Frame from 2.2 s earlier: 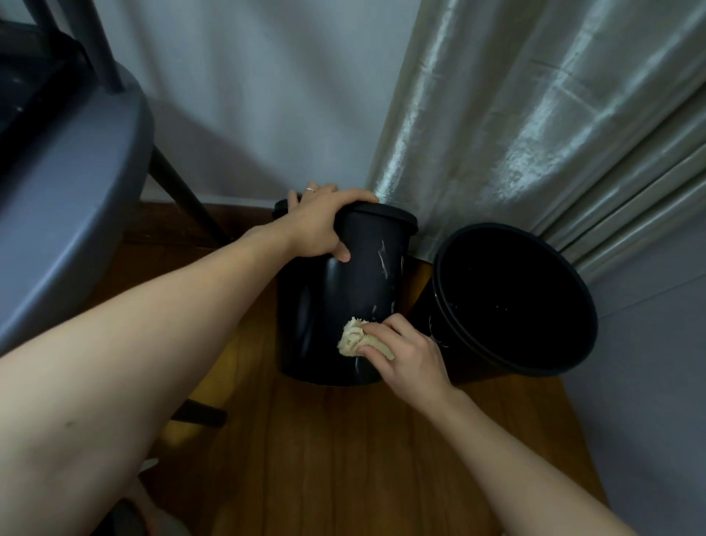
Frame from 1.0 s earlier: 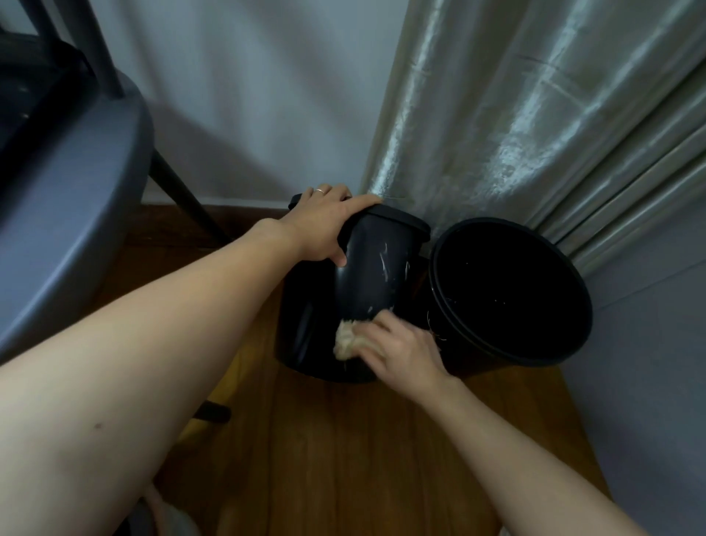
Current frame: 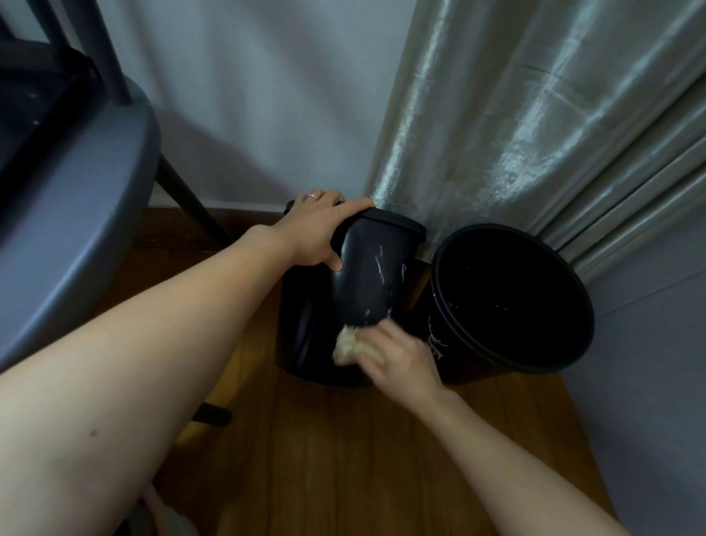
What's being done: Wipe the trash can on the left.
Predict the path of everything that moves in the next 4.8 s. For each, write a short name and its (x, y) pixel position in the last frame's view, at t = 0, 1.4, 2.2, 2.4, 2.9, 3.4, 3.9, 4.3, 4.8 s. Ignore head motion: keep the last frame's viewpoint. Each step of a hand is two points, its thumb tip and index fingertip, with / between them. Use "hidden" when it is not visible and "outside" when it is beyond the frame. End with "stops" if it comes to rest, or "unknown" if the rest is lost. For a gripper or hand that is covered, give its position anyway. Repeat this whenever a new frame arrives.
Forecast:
crumpled beige cloth: (352, 347) (359, 253) (383, 243) (382, 244) (382, 254) (378, 261) (367, 286) (361, 293) (370, 267)
right hand: (356, 351)/(356, 333) (361, 255)/(364, 236) (384, 244)/(389, 229) (382, 249)/(389, 234) (383, 259)/(387, 245) (380, 266)/(383, 248) (370, 289)/(371, 272) (363, 296)/(363, 278) (375, 269)/(375, 255)

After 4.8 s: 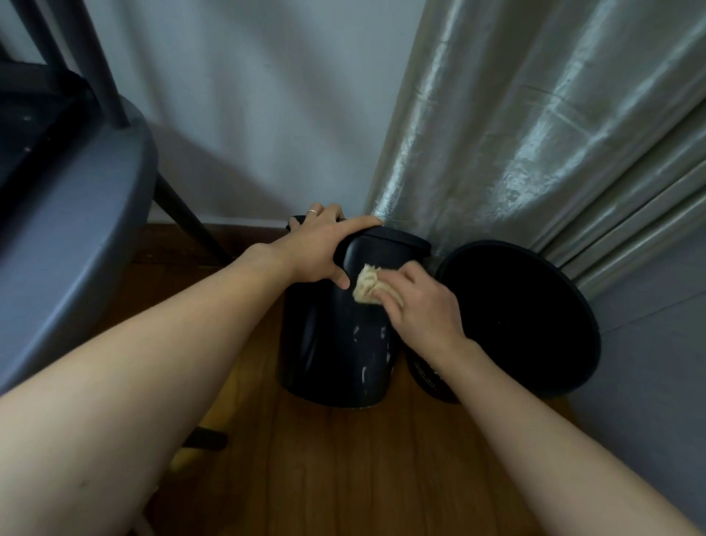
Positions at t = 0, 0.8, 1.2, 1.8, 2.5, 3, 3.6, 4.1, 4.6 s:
crumpled beige cloth: (372, 286) (371, 300) (361, 317) (353, 354) (365, 315) (362, 323) (362, 326) (353, 348) (354, 371)
right hand: (377, 289)/(377, 274) (379, 303)/(378, 289) (366, 321)/(366, 304) (358, 356)/(357, 341) (368, 321)/(372, 303) (364, 329)/(369, 310) (362, 330)/(367, 313) (361, 353)/(362, 338) (361, 374)/(364, 360)

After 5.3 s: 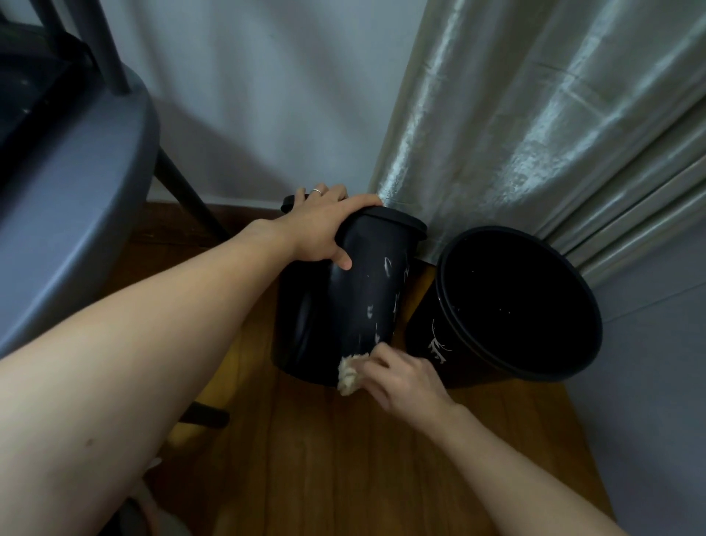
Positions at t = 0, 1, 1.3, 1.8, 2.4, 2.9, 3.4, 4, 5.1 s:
crumpled beige cloth: (351, 374) (347, 369) (355, 329) (371, 246) (378, 239) (383, 243) (373, 272) (357, 326) (354, 322)
left hand: (353, 263)/(379, 198) (350, 263)/(376, 197) (350, 262)/(376, 196) (351, 262)/(377, 194) (352, 268)/(382, 199) (359, 268)/(403, 208) (354, 270)/(397, 200) (350, 271)/(390, 200) (346, 271)/(386, 200)
right hand: (361, 377)/(359, 367) (356, 370)/(351, 358) (362, 335)/(360, 319) (373, 248)/(378, 233) (379, 240)/(385, 227) (385, 244)/(390, 231) (375, 274)/(376, 259) (363, 330)/(365, 315) (359, 326)/(358, 310)

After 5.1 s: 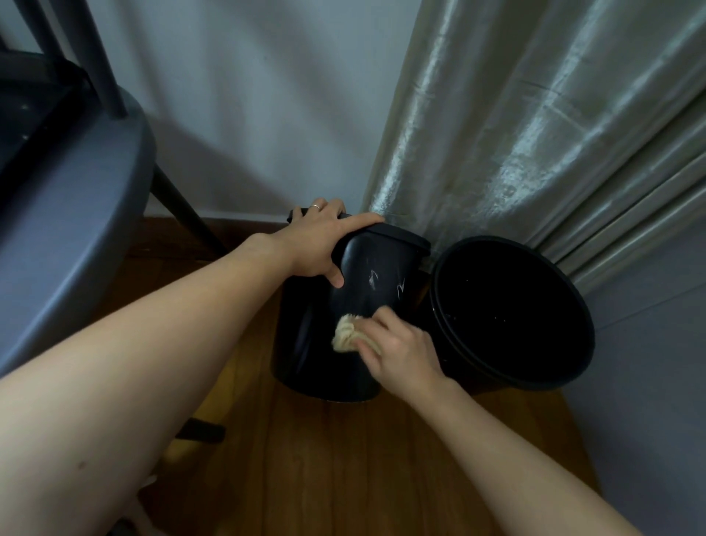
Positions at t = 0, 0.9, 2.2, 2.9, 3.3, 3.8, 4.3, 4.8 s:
crumpled beige cloth: (350, 334) (338, 398) (375, 265) (376, 305) (369, 311) stops
left hand: (341, 283)/(379, 213) (342, 283)/(379, 213) (344, 283)/(383, 212) (345, 284)/(384, 214) (343, 283)/(382, 213) (343, 283)/(382, 214) (345, 284)/(385, 215) (355, 278)/(401, 220)
right hand: (355, 338)/(353, 322) (347, 401)/(345, 389) (379, 265)/(383, 251) (382, 307)/(380, 293) (377, 310)/(373, 297) (372, 309)/(371, 296) stops

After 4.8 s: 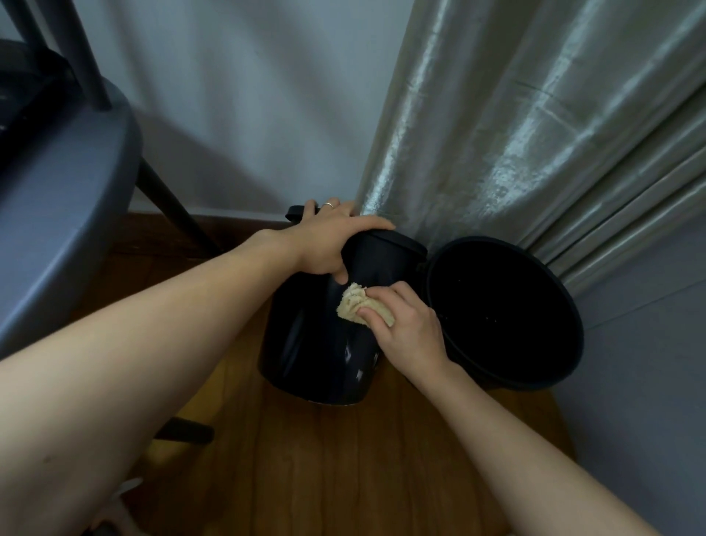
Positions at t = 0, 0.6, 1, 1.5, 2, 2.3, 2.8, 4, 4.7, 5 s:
crumpled beige cloth: (360, 306) (355, 331) (353, 342) (349, 377) (341, 390) (353, 340) (346, 357) (371, 278) (360, 258) (365, 259)
left hand: (347, 278)/(393, 220) (341, 278)/(381, 211) (339, 276)/(379, 210) (339, 275)/(380, 210) (338, 275)/(378, 211) (338, 276)/(378, 211) (337, 275)/(377, 210) (340, 279)/(372, 220) (341, 286)/(376, 226) (340, 288)/(377, 224)
right hand: (361, 306)/(365, 291) (358, 331)/(360, 315) (359, 347)/(362, 333) (355, 380)/(354, 367) (350, 390)/(346, 378) (360, 346)/(360, 328) (353, 364)/(351, 349) (384, 284)/(385, 271) (372, 260)/(371, 250) (383, 262)/(383, 255)

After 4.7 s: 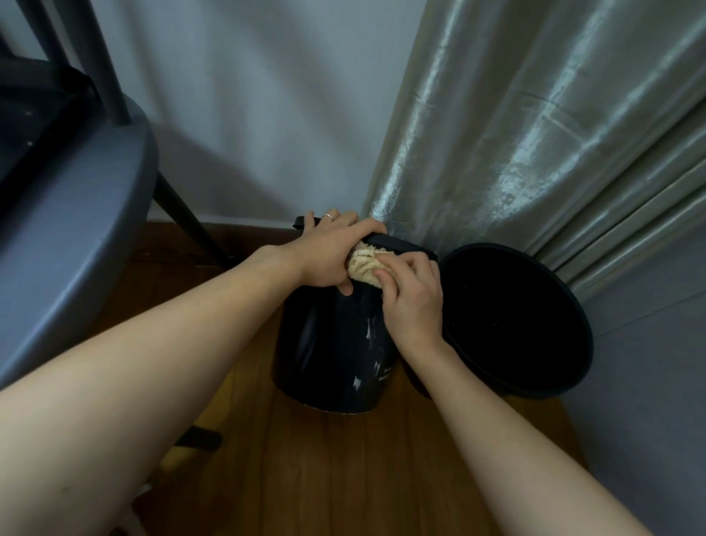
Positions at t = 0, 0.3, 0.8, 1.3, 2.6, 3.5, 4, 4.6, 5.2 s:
crumpled beige cloth: (368, 265) (373, 267) (380, 270) (374, 269) (366, 316) (356, 338) (386, 296) (374, 288) (377, 281)
left hand: (350, 293)/(383, 233) (348, 295)/(385, 231) (349, 296)/(384, 230) (349, 297)/(386, 231) (344, 296)/(381, 229) (340, 294)/(374, 227) (359, 280)/(377, 219) (355, 282)/(384, 224) (357, 282)/(387, 227)
right hand: (381, 268)/(379, 258) (391, 269)/(390, 262) (395, 274)/(397, 265) (377, 276)/(391, 267) (371, 319)/(380, 318) (361, 339)/(373, 335) (390, 298)/(399, 293) (372, 297)/(385, 286) (378, 289)/(390, 279)

